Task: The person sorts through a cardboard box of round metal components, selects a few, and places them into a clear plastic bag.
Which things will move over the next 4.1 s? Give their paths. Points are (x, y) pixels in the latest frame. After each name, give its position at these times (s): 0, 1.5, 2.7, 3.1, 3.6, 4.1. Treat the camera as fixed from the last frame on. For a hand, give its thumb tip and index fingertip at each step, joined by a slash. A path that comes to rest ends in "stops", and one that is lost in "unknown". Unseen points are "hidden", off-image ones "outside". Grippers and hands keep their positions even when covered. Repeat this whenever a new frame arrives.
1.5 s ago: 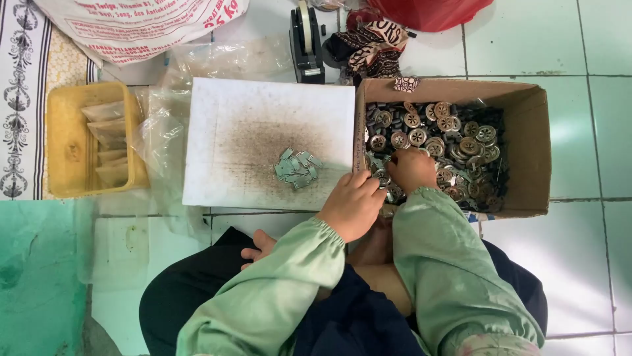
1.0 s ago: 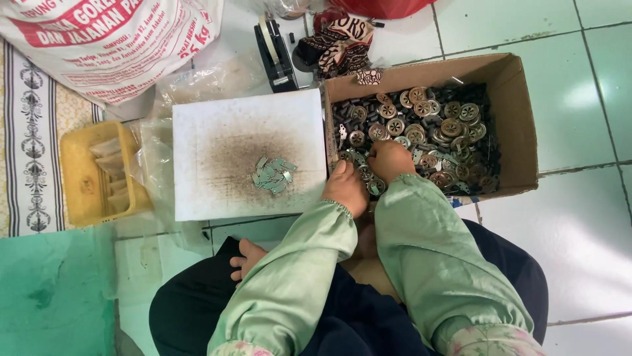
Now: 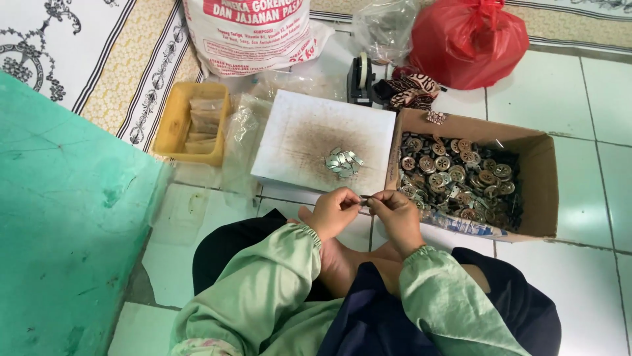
small flat metal piece: (363, 200) (348, 188) hidden hidden hidden hidden
left hand: (357, 208)/(358, 203) (311, 174)/(306, 178) (404, 236)/(411, 221) (404, 236)/(404, 229) (403, 233)/(403, 229) (403, 230)/(402, 229)
right hand: (371, 202)/(373, 202) (350, 192)/(349, 182) (431, 194)/(425, 190) (412, 208)/(415, 195) (433, 188)/(431, 184) (415, 195)/(416, 191)

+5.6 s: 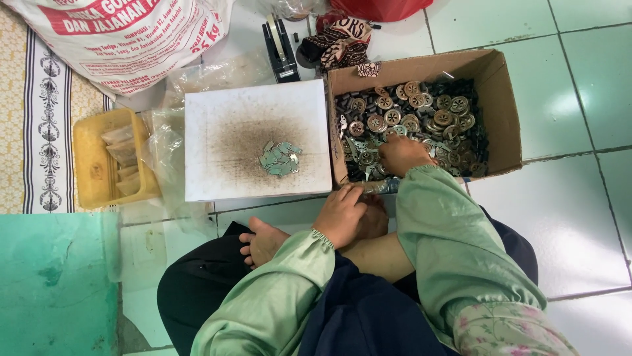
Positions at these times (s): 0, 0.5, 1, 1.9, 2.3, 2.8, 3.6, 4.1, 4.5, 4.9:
small flat metal piece: hidden (364, 194) (377, 180) hidden hidden hidden hidden hidden hidden hidden
small flat metal piece: hidden hidden hidden hidden hidden hidden hidden (338, 242) (301, 188) (295, 160)
left hand: (361, 213)/(361, 210) (365, 204)/(364, 189) (369, 180)/(371, 179) (369, 195)/(366, 196) (372, 205)/(374, 200) (370, 202)/(371, 200) (352, 251)/(350, 251) (334, 245)/(334, 240) (293, 192)/(293, 188) (283, 171)/(282, 168)
right hand: (386, 155)/(386, 155) (370, 197)/(367, 196) (414, 146)/(409, 142) (377, 166)/(377, 166) (385, 164)/(382, 163) (391, 165)/(389, 167) (377, 244)/(379, 241) (336, 249)/(341, 246) (306, 194)/(310, 189) (302, 165)/(302, 160)

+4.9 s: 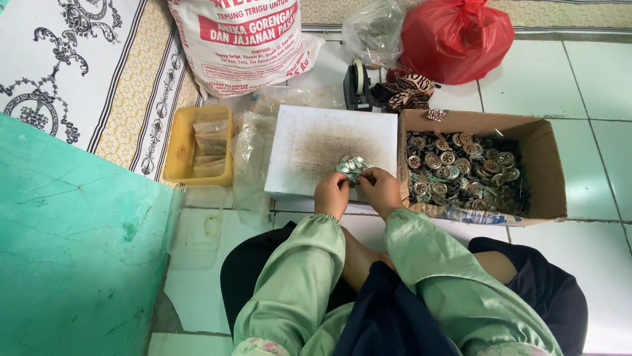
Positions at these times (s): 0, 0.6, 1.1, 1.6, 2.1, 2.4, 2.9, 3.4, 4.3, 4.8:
small flat metal piece: hidden hidden hidden hidden hidden hidden (436, 182) (423, 189) hidden hidden
left hand: (346, 184)/(345, 181) (404, 222)/(403, 218) (400, 223)/(411, 207) (409, 216)/(416, 209) (408, 219)/(413, 214) (408, 217)/(414, 212) (408, 218)/(414, 209) (421, 197)/(418, 192) (412, 204)/(413, 205) (412, 207)/(414, 206)
right hand: (362, 182)/(361, 178) (440, 198)/(436, 191) (442, 207)/(437, 210) (444, 212)/(436, 211) (420, 200)/(421, 191) (422, 195)/(422, 193) (443, 185)/(441, 185) (426, 193)/(426, 191) (442, 190)/(442, 196) (434, 193)/(435, 194)

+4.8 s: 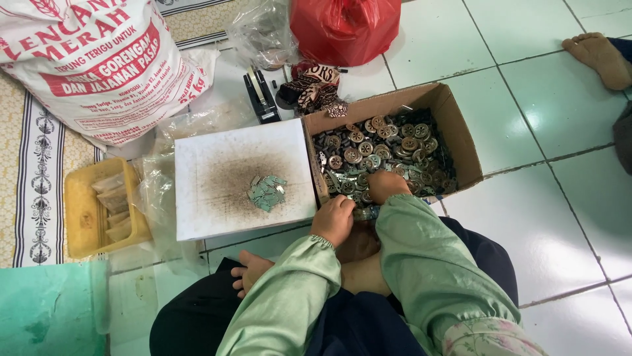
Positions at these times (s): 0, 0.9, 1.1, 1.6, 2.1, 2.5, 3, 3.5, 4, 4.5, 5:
small flat metal piece: hidden hidden (349, 196) (349, 196) (345, 204) (265, 211) (275, 198) hidden hidden hidden hidden
small flat metal piece: hidden hidden hidden (371, 175) (362, 185) (308, 201) (290, 189) (295, 197) hidden hidden hidden
left hand: (349, 210)/(351, 210) (349, 209)/(350, 209) (349, 210)/(349, 210) (349, 208)/(349, 209) (342, 211)/(344, 204) (266, 217)/(263, 214) (277, 204)/(275, 200) (289, 201)/(285, 192) (341, 245)/(344, 238) (340, 250)/(350, 229) (350, 236)/(353, 223)
right hand: (373, 186)/(376, 186) (379, 182)/(378, 184) (376, 181)/(378, 183) (372, 178)/(373, 179) (368, 188)/(365, 187) (315, 206)/(315, 201) (294, 192)/(296, 191) (300, 200)/(295, 194) (348, 209)/(355, 196) (364, 240)/(359, 230) (378, 211)/(370, 205)

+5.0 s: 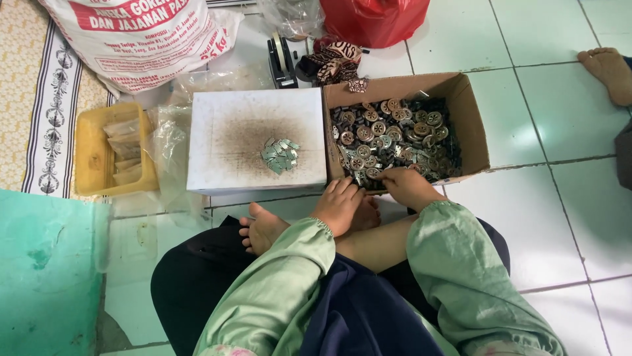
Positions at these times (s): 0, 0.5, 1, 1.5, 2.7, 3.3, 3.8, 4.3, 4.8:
left hand: (357, 203)/(361, 191) (358, 196)/(360, 191) (365, 188)/(355, 187) (365, 193)/(358, 185) (348, 192)/(344, 192) (343, 189)/(343, 188) (342, 189)/(340, 186) (356, 185)/(350, 187) (359, 173)/(354, 173)
right hand: (387, 182)/(378, 178) (373, 169)/(369, 169) (366, 173)/(369, 172) (371, 176)/(374, 177) (360, 192)/(357, 187) (365, 185)/(359, 179) (364, 184)/(358, 178) (411, 161)/(410, 158) (408, 148)/(403, 144)

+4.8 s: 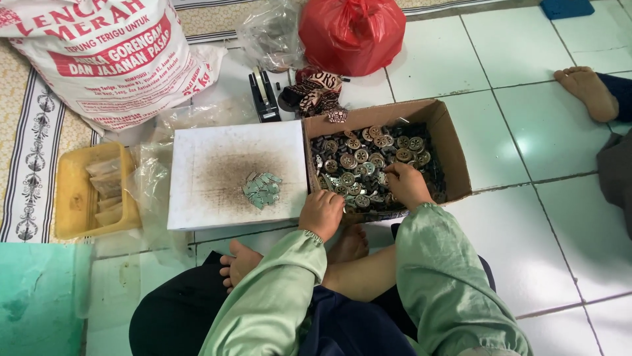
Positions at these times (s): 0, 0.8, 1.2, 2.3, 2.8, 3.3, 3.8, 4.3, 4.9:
small flat metal piece: hidden hidden hidden hidden hidden (253, 206) (254, 183) hidden hidden
small flat metal piece: hidden hidden hidden hidden (361, 190) (295, 182) (273, 177) (279, 199) hidden
left hand: (344, 204)/(339, 204) (346, 207)/(341, 207) (343, 205)/(340, 203) (344, 205)/(339, 206) (348, 213)/(345, 213) (249, 205)/(247, 204) (254, 185)/(252, 182) (270, 201)/(268, 193) (351, 230)/(352, 211)
right hand: (391, 175)/(387, 171) (368, 202)/(375, 177) (357, 196)/(369, 161) (372, 189)/(371, 189) (369, 193)/(365, 187) (304, 186)/(299, 179) (279, 179)/(273, 174) (286, 201)/(284, 199) (413, 166)/(417, 159)

